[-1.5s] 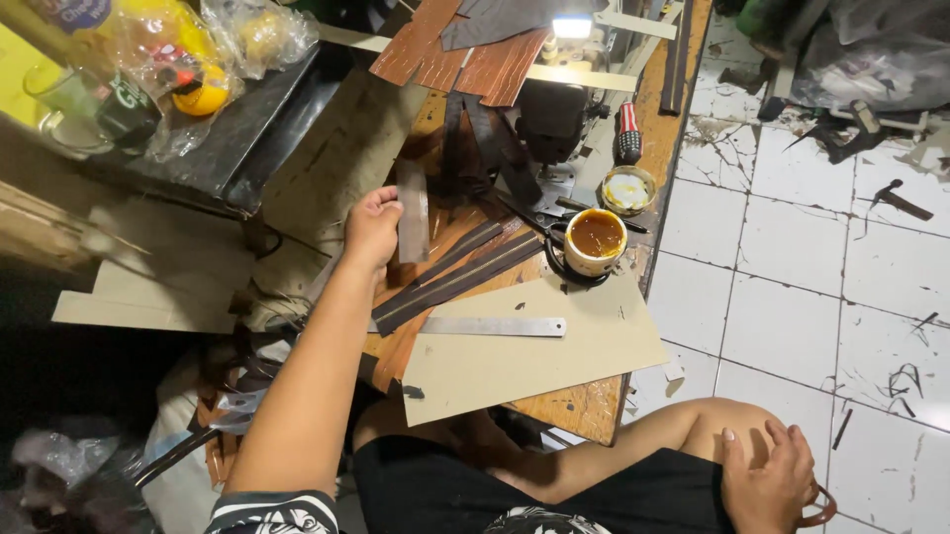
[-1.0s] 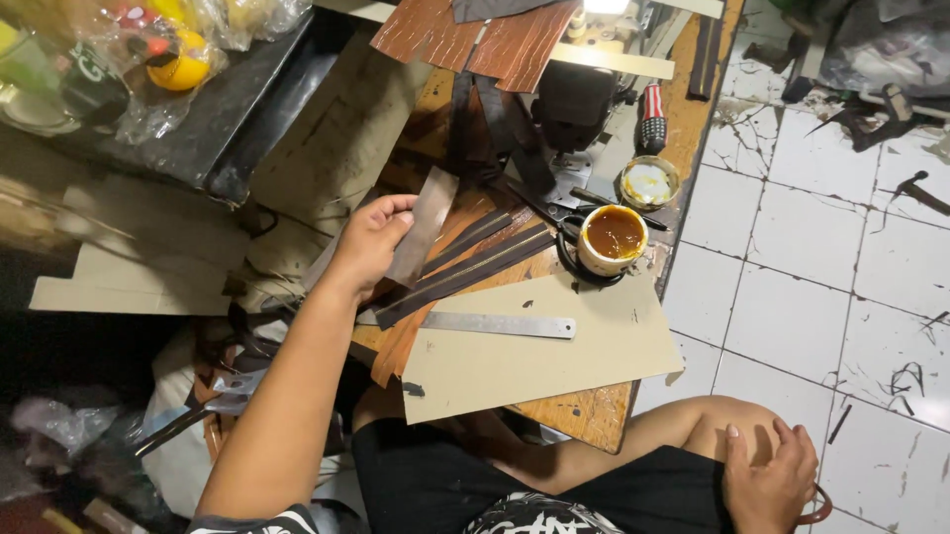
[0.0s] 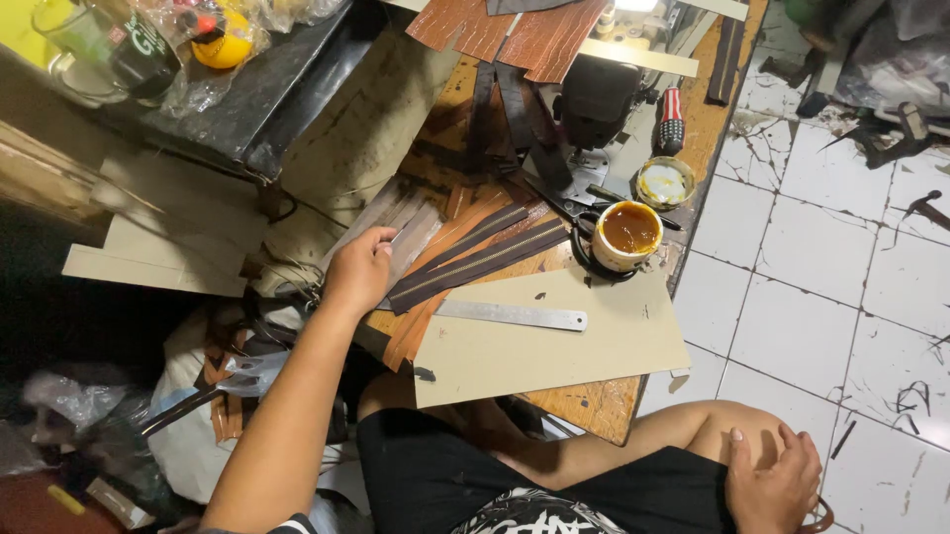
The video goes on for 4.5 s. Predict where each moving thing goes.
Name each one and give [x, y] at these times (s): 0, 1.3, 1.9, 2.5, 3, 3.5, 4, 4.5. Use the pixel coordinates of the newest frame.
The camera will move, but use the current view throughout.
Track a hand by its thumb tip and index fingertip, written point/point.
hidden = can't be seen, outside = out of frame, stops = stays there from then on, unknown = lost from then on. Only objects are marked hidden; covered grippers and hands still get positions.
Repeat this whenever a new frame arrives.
gray-brown leather strip: outside outside outside outside outside [554, 187] [507, 403] [555, 417]
left hand: [383, 254]/[392, 235] [468, 229]/[463, 218] [495, 137]/[492, 131] [554, 20]/outside outside unknown
right hand: [739, 436]/[782, 431] [732, 437]/[783, 432] [720, 437]/[773, 427] [712, 437]/[765, 428] [710, 436]/[763, 429] [736, 428]/[787, 422] [719, 423]/[755, 399] [622, 403]/[645, 351]

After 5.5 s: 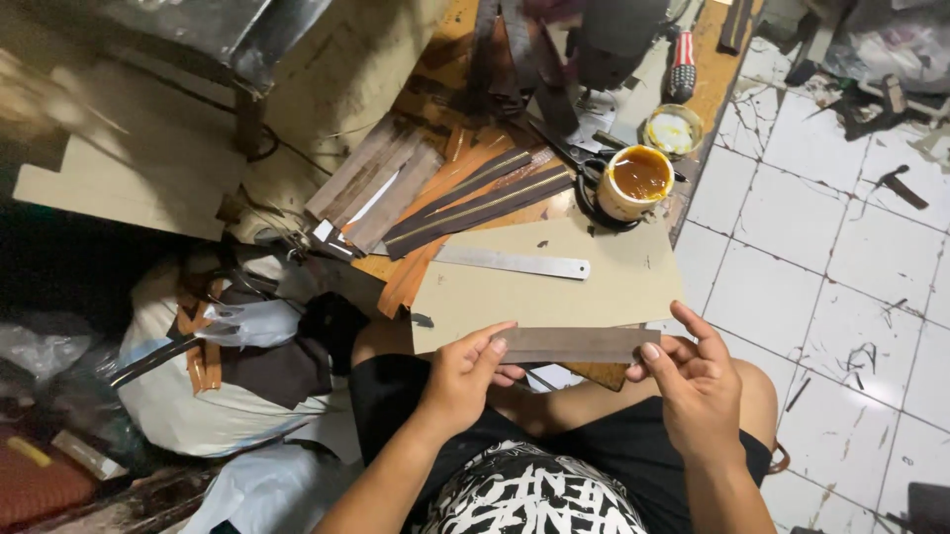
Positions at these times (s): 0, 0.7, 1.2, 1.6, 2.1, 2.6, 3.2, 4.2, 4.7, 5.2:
gray-brown leather strip: [576, 344] [559, 368] [565, 402] [573, 410] [578, 415] [585, 421] [583, 414] [607, 316] [605, 302] [608, 304]
left hand: [500, 347]/[515, 327] [525, 367]/[520, 354] [541, 380]/[547, 366] [560, 376]/[564, 366] [572, 384]/[579, 373] [580, 387]/[581, 377] [582, 385]/[581, 380] [549, 326]/[547, 304] [545, 307]/[536, 292] [547, 308]/[538, 295]
right hand: [652, 352]/[672, 307] [617, 400]/[625, 335] [585, 395]/[593, 334] [589, 383]/[601, 332] [599, 399]/[616, 349] [605, 397]/[616, 369] [603, 391]/[612, 375] [677, 300]/[707, 275] stops

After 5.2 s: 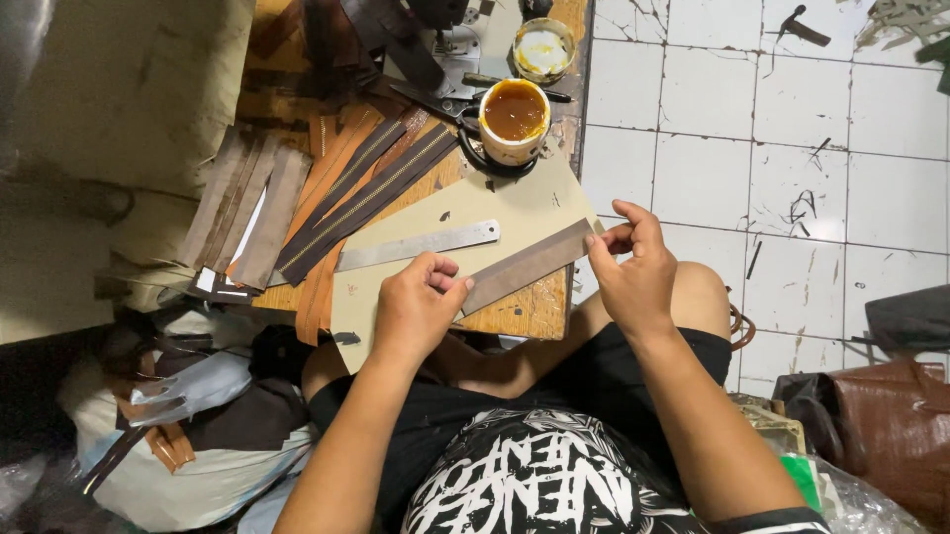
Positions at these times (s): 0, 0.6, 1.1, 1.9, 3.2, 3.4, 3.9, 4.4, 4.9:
gray-brown leather strip: [525, 267] [532, 265] [533, 266] [535, 270] [540, 269] [539, 268] [539, 269] [544, 269] [550, 268]
left hand: [466, 287]/[454, 276] [507, 283]/[532, 277] [515, 281]/[547, 265] [518, 297]/[542, 272] [510, 294]/[549, 268] [510, 295]/[549, 269] [509, 296]/[550, 269] [508, 290]/[534, 272] [506, 290]/[535, 270]
right hand: [592, 240]/[615, 205] [590, 243]/[620, 207] [568, 220]/[595, 156] [513, 171]/[531, 130] [587, 293]/[609, 243] [584, 293]/[600, 250] [579, 297]/[589, 255] [552, 312]/[565, 267] [522, 337]/[528, 289]

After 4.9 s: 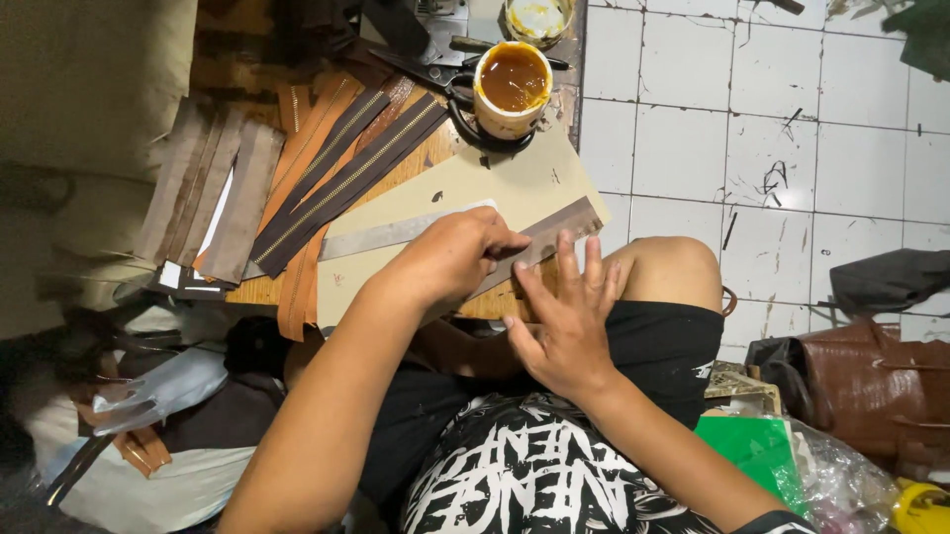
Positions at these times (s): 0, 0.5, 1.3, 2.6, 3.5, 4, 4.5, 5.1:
gray-brown leather strip: [534, 245] [522, 250] [524, 254] [400, 313] [175, 261] [174, 230] stops
left hand: [489, 268]/[518, 247] [493, 270]/[517, 251] [491, 265]/[522, 251] [457, 317]/[464, 303] [252, 301]/[258, 294] [246, 281]/[243, 278] [259, 286]/[249, 279] [256, 289]/[239, 280]
right hand: [506, 317]/[512, 267] [480, 337]/[478, 288] [463, 334]/[464, 296] [518, 346]/[572, 251] [326, 172]/[304, 100] [314, 149]/[292, 84] [320, 151]/[300, 86] [319, 150]/[301, 83]

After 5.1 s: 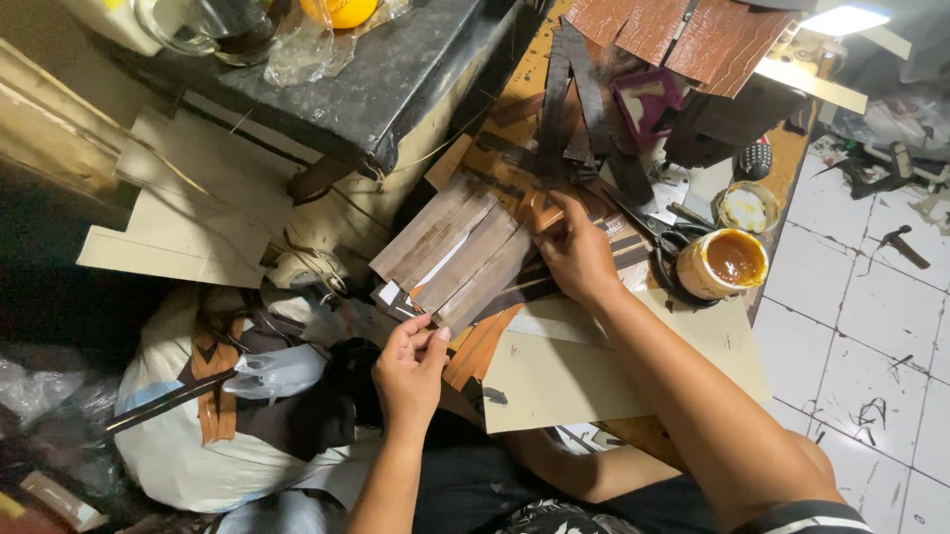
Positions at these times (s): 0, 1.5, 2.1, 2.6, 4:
gray-brown leather strip: [466, 260] [448, 270] [468, 297] [497, 303] [483, 296]
left hand: [445, 335]/[431, 320] [443, 309]/[402, 269] [438, 294]/[419, 284] [442, 343]/[439, 339] [429, 348]/[427, 351]
right hand: [540, 247]/[552, 197] [477, 236]/[504, 133] [543, 322]/[519, 262] [555, 285]/[549, 227] [554, 261]/[558, 222]

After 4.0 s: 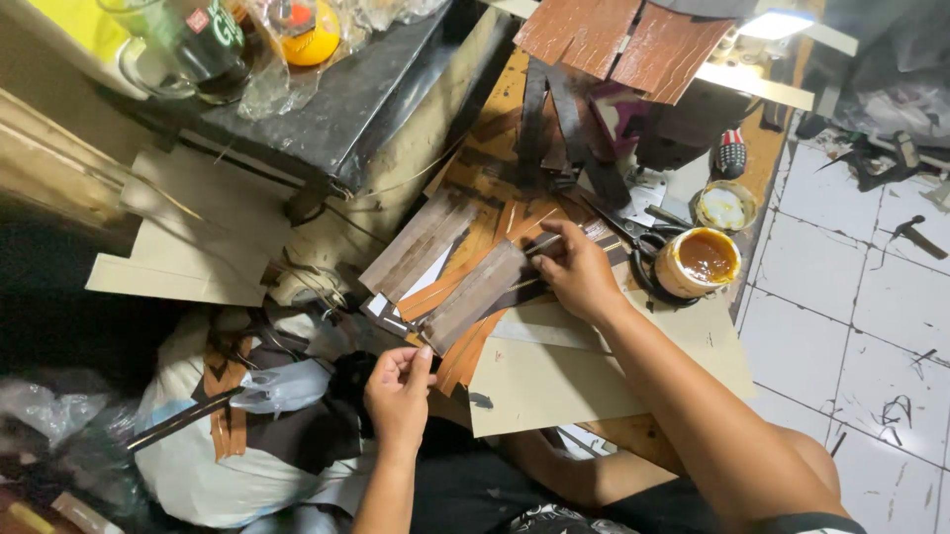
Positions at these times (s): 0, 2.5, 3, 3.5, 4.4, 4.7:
gray-brown leather strip: hidden [835, 326] [643, 419] [644, 395] [707, 415] [668, 385]
left hand: [425, 354]/[424, 357] [572, 453]/[565, 413] [595, 456]/[598, 419] [576, 411]/[566, 382] [703, 482]/[699, 451] [617, 403]/[616, 394]
right hand: [541, 264]/[543, 227] [931, 328]/[920, 318] [723, 412]/[743, 337] [727, 393]/[747, 344] [744, 397]/[782, 326] [738, 372]/[763, 333]

